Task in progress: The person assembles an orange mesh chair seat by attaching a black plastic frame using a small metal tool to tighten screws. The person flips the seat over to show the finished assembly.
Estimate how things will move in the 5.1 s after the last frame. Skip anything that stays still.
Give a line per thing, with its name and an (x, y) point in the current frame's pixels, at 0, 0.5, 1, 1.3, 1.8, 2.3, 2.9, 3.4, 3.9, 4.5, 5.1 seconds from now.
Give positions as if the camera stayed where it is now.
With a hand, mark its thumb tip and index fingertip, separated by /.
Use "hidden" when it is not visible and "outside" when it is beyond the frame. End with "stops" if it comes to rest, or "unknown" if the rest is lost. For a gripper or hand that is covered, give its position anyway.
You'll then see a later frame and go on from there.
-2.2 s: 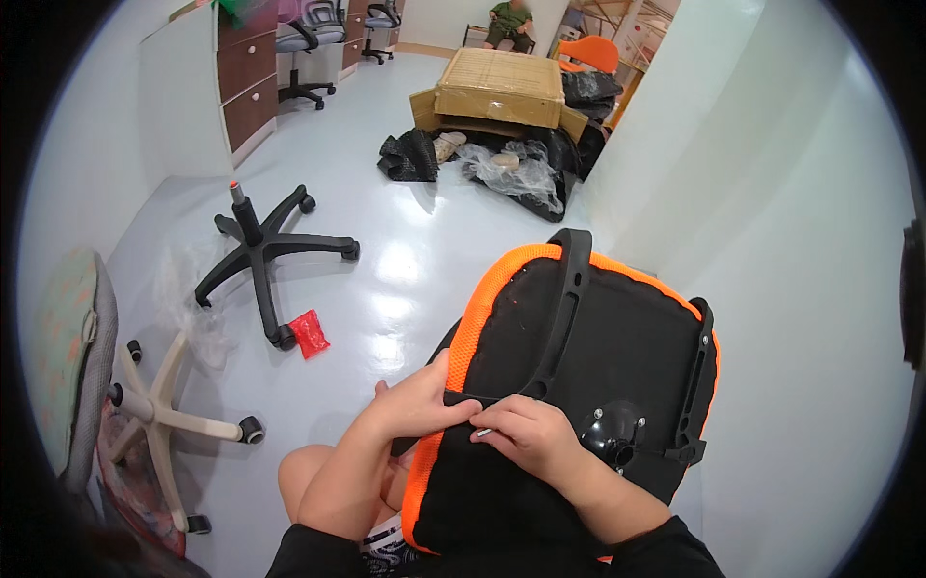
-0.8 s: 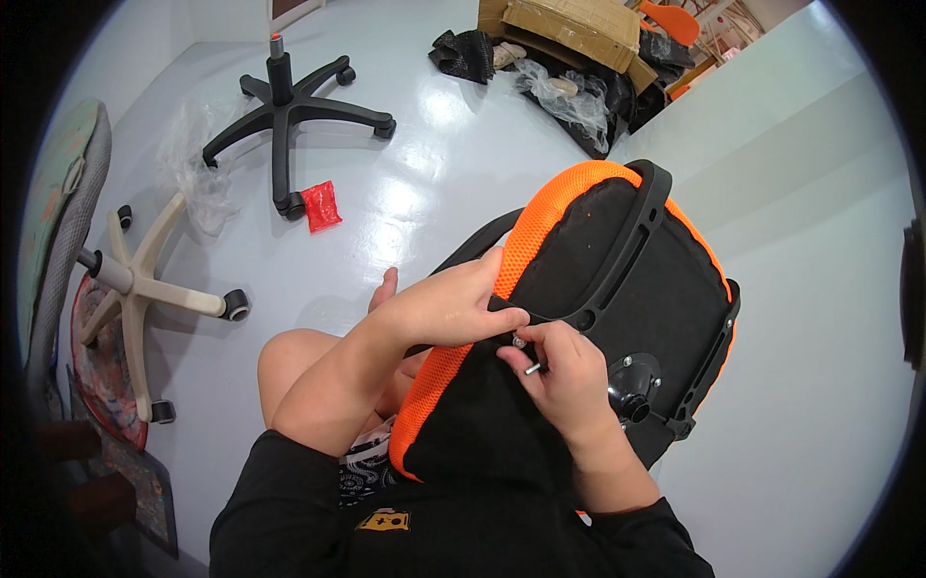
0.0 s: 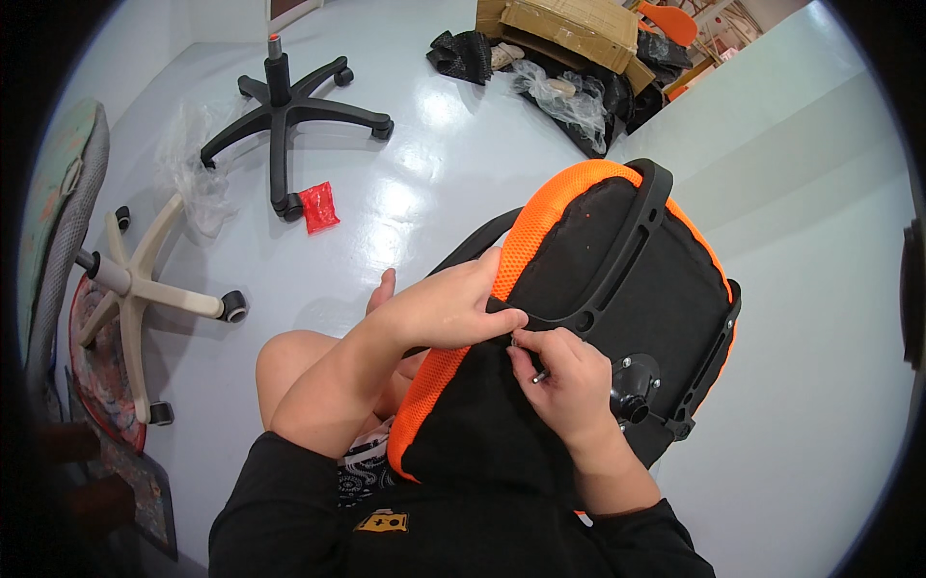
left hand: (515, 320)/(505, 253) (519, 318)/(508, 252) (517, 318)/(505, 259) (516, 316)/(503, 255) (524, 317)/(505, 245) (520, 317)/(501, 263) (524, 317)/(501, 265) (522, 315)/(501, 260) (525, 318)/(502, 265) (522, 318)/(495, 270) (530, 296)/(492, 270)

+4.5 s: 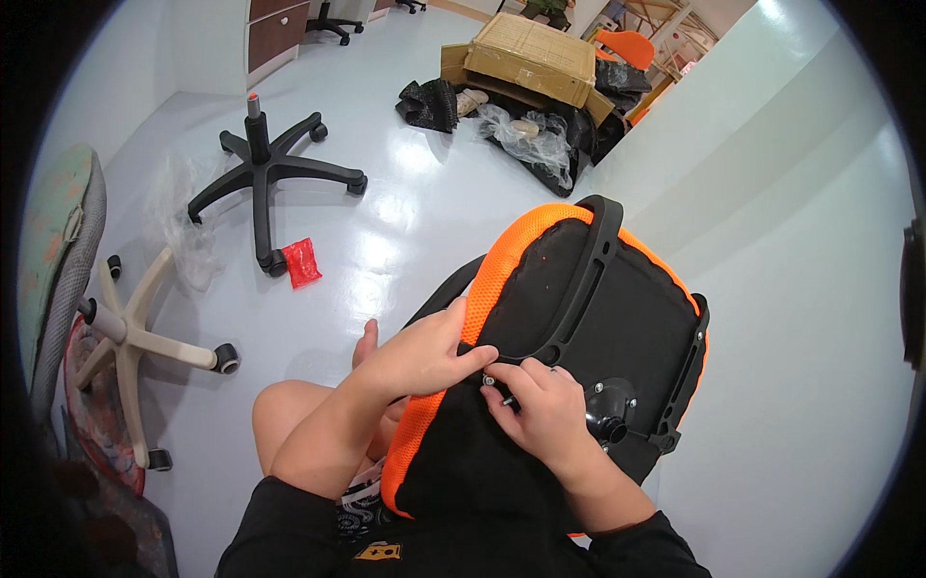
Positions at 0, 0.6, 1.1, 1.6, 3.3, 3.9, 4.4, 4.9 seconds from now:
orange and black mesh chair seat: (550, 377) (546, 375) (543, 375) (546, 377) (591, 378) (590, 383) (616, 395) (626, 409)
black plastic armrest frame: (579, 306) (579, 302) (577, 302) (582, 305) (646, 324) (649, 329) (667, 344) (685, 369)
silver screw: (488, 380) (489, 376) (489, 375) (492, 379) (576, 363) (580, 382) (590, 390) (625, 393)
left hand: (493, 355)/(466, 313) (497, 335)/(463, 314) (501, 336)/(467, 309) (504, 344)/(469, 308) (581, 345)/(584, 292) (583, 360)/(581, 311) (551, 334)/(546, 283) (461, 414)/(477, 415)
right hand: (481, 395)/(497, 375) (483, 387)/(492, 370) (477, 385)/(491, 369) (474, 397)/(492, 371) (724, 263)/(715, 279) (691, 275)/(686, 284) (723, 284)/(726, 315) (752, 325)/(745, 350)

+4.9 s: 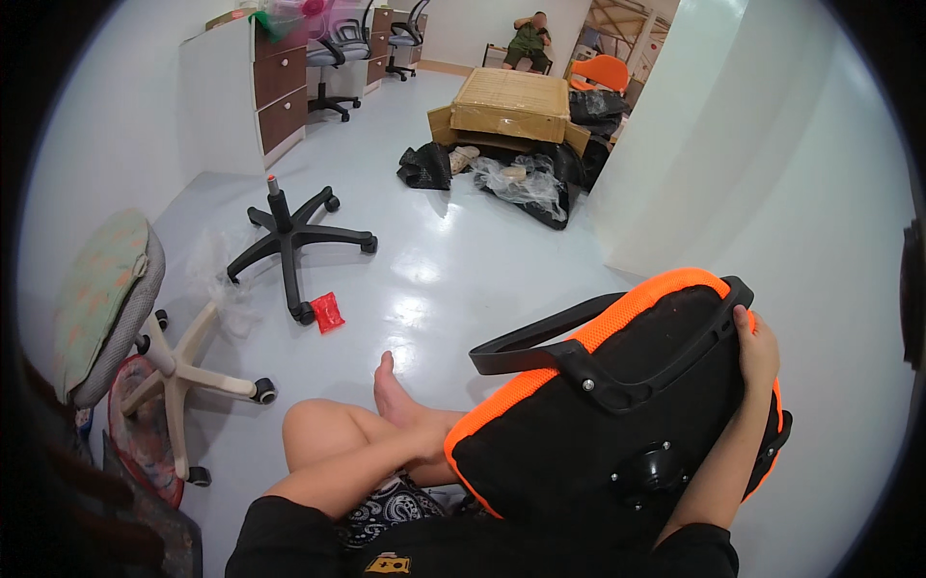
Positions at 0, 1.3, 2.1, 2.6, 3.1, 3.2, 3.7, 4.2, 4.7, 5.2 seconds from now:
orange and black mesh chair seat: (625, 413) (625, 428) (636, 418) (638, 424) (638, 431) stops
black plastic armrest frame: (680, 364) (701, 369) (614, 359) (609, 361) (597, 368) (594, 369) (592, 371) (586, 367) stops
silver screw: (587, 384) (609, 386) (542, 434) stops
silver screw: hidden hidden (650, 288) (654, 297) (655, 314) (649, 314) (651, 312) (648, 304) (643, 301) (638, 299)
left hand: (469, 434)/(486, 435) (453, 457)/(451, 453) (645, 305)/(658, 292) (642, 306)/(650, 297) (643, 311)/(654, 297) (639, 313)/(650, 297) (645, 322)/(640, 308) (640, 311)/(641, 299) (636, 312)/(648, 303) (634, 301)/(634, 283)
right hand: (738, 304)/(744, 333) (759, 313)/(753, 317) (677, 282)/(697, 305) (667, 282)/(693, 302) (659, 280)/(685, 301) (658, 280)/(685, 300) (657, 281)/(686, 297) (650, 279)/(677, 294) stops

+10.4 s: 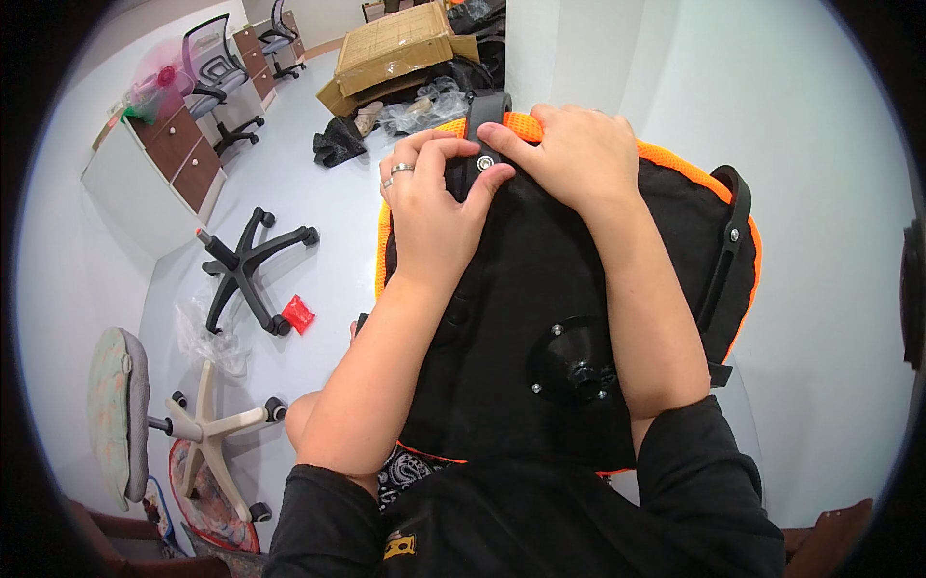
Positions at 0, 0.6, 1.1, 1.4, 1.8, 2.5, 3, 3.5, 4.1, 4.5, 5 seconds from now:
orange and black mesh chair seat: (550, 296) (550, 297) (551, 296) (551, 296) (550, 296) (551, 297) (548, 297) (551, 297) (551, 296) (541, 300) (527, 303)
silver screw: hidden hidden hidden hidden hidden hidden hidden hidden (402, 347) (404, 349) (389, 366)
silver screw: (485, 163) (483, 164) (485, 161) (486, 163) (482, 166) (486, 165) (482, 167) (487, 165) (491, 162) (508, 162) (503, 167)
left hand: (491, 166)/(479, 152) (494, 172)/(471, 164) (488, 170)/(470, 158) (487, 172)/(471, 160) (482, 169)/(462, 161) (482, 175)/(474, 160) (483, 175)/(470, 162) (482, 174)/(476, 160) (481, 157)/(466, 132) (487, 131)/(469, 130) (490, 208)/(447, 115)

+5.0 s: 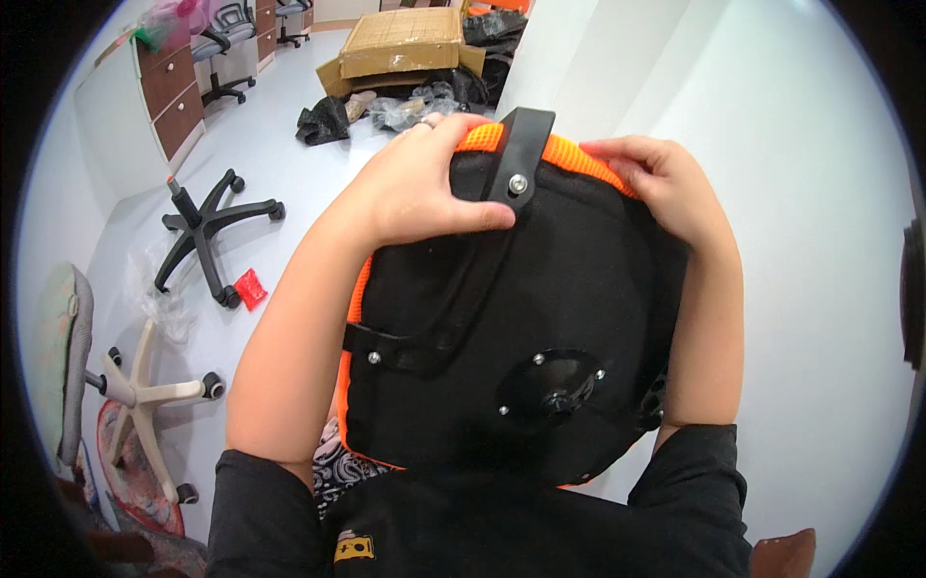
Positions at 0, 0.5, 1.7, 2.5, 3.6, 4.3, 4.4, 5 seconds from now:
orange and black mesh chair seat: (514, 315) (505, 316) (496, 321) (495, 324) (488, 326) stops
small metal hex key: hidden (626, 140) (522, 182) (526, 180) (516, 216) (520, 213) (519, 213) (540, 202)
left hand: (501, 219)/(476, 120) (495, 216)/(469, 120) (498, 218)/(462, 129) (502, 219)/(465, 130) (460, 109)/(453, 103) (440, 105)/(449, 97) (442, 104)/(451, 96) (415, 98)/(436, 91)
right hand: (612, 160)/(589, 146) (629, 139)/(602, 115) (541, 187)/(530, 173) (550, 178)/(537, 171) (528, 234)/(509, 209) (537, 233)/(542, 209) (528, 228)/(535, 200) (549, 233)/(554, 208)

